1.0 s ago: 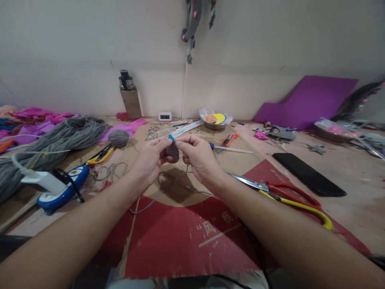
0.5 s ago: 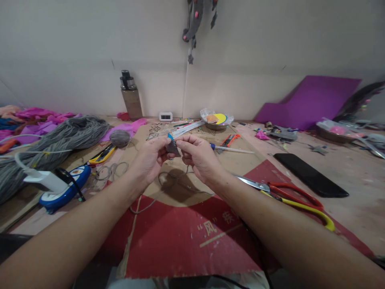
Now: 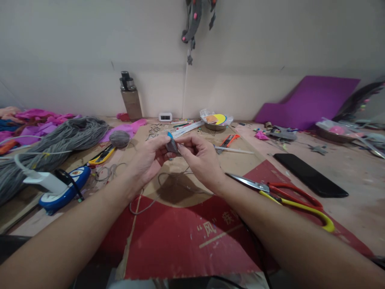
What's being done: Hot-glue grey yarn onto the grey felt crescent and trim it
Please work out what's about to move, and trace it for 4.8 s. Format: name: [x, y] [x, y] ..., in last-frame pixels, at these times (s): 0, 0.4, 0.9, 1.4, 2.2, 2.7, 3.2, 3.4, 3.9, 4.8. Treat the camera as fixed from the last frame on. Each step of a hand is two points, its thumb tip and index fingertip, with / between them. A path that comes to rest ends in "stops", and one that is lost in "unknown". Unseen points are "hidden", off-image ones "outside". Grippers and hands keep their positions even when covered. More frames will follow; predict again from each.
grey felt crescent with blue tip: [172, 146] [174, 143] [172, 147] [173, 143] [174, 140] [170, 140] [172, 138] [171, 137] [167, 141] [164, 135]
blue hot glue gun: [211, 145] [211, 145] [211, 145] [211, 145] [211, 145] [211, 145] [211, 145] [211, 145] [211, 145] [203, 146]
left hand: [172, 138]/[172, 138] [177, 137]/[174, 139] [176, 138]/[174, 142] [176, 137]/[168, 137] [179, 139]/[171, 135] [172, 136]/[162, 130] [176, 140]/[167, 128] [178, 143]/[169, 131] [172, 138]/[168, 130] [166, 134]/[155, 131]
right hand: [178, 145]/[175, 144] [178, 145]/[176, 140] [178, 146]/[175, 143] [178, 146]/[171, 140] [177, 146]/[170, 137] [179, 146]/[177, 136] [178, 150]/[174, 144] [178, 150]/[173, 143] [174, 152]/[170, 152] [203, 153]/[204, 154]

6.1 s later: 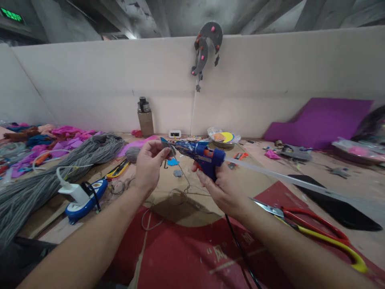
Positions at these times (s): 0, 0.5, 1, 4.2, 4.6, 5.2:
grey felt crescent with blue tip: [170, 150] [171, 150] [171, 151] [170, 160] [170, 161] [168, 157]
left hand: [171, 148]/[164, 146] [171, 148]/[164, 145] [170, 147]/[162, 144] [166, 146]/[164, 146] [165, 146]/[163, 146] [163, 144]/[162, 141]

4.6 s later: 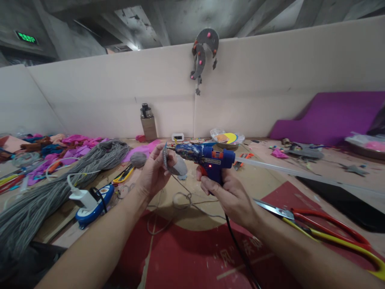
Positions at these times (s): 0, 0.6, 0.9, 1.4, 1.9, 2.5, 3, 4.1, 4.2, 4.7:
grey felt crescent with blue tip: [173, 165] [170, 161] [170, 157] [169, 152] [178, 155] [187, 164] [191, 169] [190, 169] [190, 169] [192, 171]
blue hot glue gun: [210, 156] [210, 157] [212, 157] [213, 151] hidden hidden hidden [232, 169] [232, 169] hidden
grey yarn strand: [188, 196] [187, 196] [186, 195] [181, 196] [186, 193] [199, 196] [204, 193] [203, 195] [204, 197] [204, 200]
left hand: [167, 150]/[166, 150] [165, 149]/[164, 145] [168, 150]/[165, 145] [168, 147]/[164, 144] [178, 156]/[175, 153] [188, 160]/[185, 159] [194, 163]/[190, 163] [191, 163]/[191, 166] [192, 164]/[191, 167] [195, 163]/[193, 167]

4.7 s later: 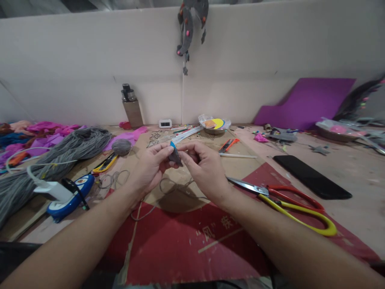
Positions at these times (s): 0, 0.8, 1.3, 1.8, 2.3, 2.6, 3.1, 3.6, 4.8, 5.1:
grey felt crescent with blue tip: [175, 157] [175, 153] [175, 159] [172, 157] [174, 158] [174, 158] [179, 153] [181, 167] [171, 172] [173, 173]
grey yarn strand: [186, 185] [185, 184] [185, 183] [184, 186] [186, 187] [186, 188] [184, 184] [182, 186] [178, 191] [179, 191]
left hand: [177, 148]/[176, 152] [175, 146]/[171, 150] [179, 149]/[178, 151] [175, 147]/[172, 150] [174, 149]/[171, 147] [174, 150]/[172, 145] [179, 148]/[178, 146] [181, 151]/[181, 148] [173, 150]/[168, 154] [175, 151]/[170, 155]

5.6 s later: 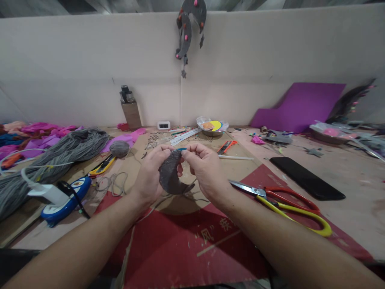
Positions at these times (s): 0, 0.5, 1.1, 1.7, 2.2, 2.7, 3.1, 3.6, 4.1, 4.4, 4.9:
grey felt crescent with blue tip: [170, 173] [174, 172] [147, 161] [121, 147] [140, 156] [148, 160] [152, 162] stops
blue hot glue gun: hidden hidden [212, 156] [212, 156] [203, 157] [196, 137] [188, 145] stops
grey yarn strand: [180, 195] [179, 192] [175, 179] [161, 197] [160, 195] [155, 191] [157, 187] stops
left hand: [174, 149]/[175, 152] [180, 150]/[175, 153] [150, 135]/[149, 138] [116, 126]/[115, 130] [137, 131]/[135, 134] [148, 136]/[145, 138] [153, 137]/[149, 141] stops
right hand: [181, 150]/[185, 155] [179, 152]/[183, 155] [178, 155]/[178, 157] [184, 182]/[193, 183] [205, 165]/[208, 167] [189, 152]/[190, 143] [186, 160]/[183, 152] [185, 162]/[181, 155] stops

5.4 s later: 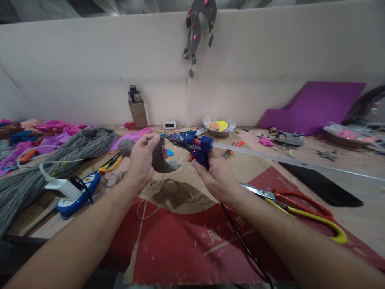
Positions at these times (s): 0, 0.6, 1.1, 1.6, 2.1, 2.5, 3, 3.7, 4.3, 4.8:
grey felt crescent with blue tip: [159, 161] [158, 161] [160, 162] [159, 161] [161, 162] [176, 156] [176, 169] [175, 173] [177, 164] [174, 163]
blue hot glue gun: [196, 145] [205, 138] [198, 143] [204, 141] [226, 159] [226, 159] [226, 159] [226, 159] hidden hidden
grey yarn strand: [164, 185] [162, 186] [163, 186] [163, 186] [164, 187] [171, 181] [175, 189] [180, 191] [179, 184] [179, 184]
left hand: [162, 136]/[158, 139] [161, 136]/[159, 140] [163, 136]/[159, 140] [161, 135]/[159, 139] [166, 138]/[164, 141] [177, 147]/[175, 147] [185, 146]/[178, 148] [185, 148]/[183, 154] [186, 170]/[187, 164] [179, 166]/[187, 163]
right hand: [194, 160]/[190, 155] [198, 153]/[197, 149] [193, 159]/[191, 152] [200, 155]/[200, 151] [203, 151]/[208, 156] [175, 159]/[184, 151] [186, 150]/[190, 152] [187, 151]/[192, 155] [189, 159]/[191, 162] [190, 158]/[192, 161]

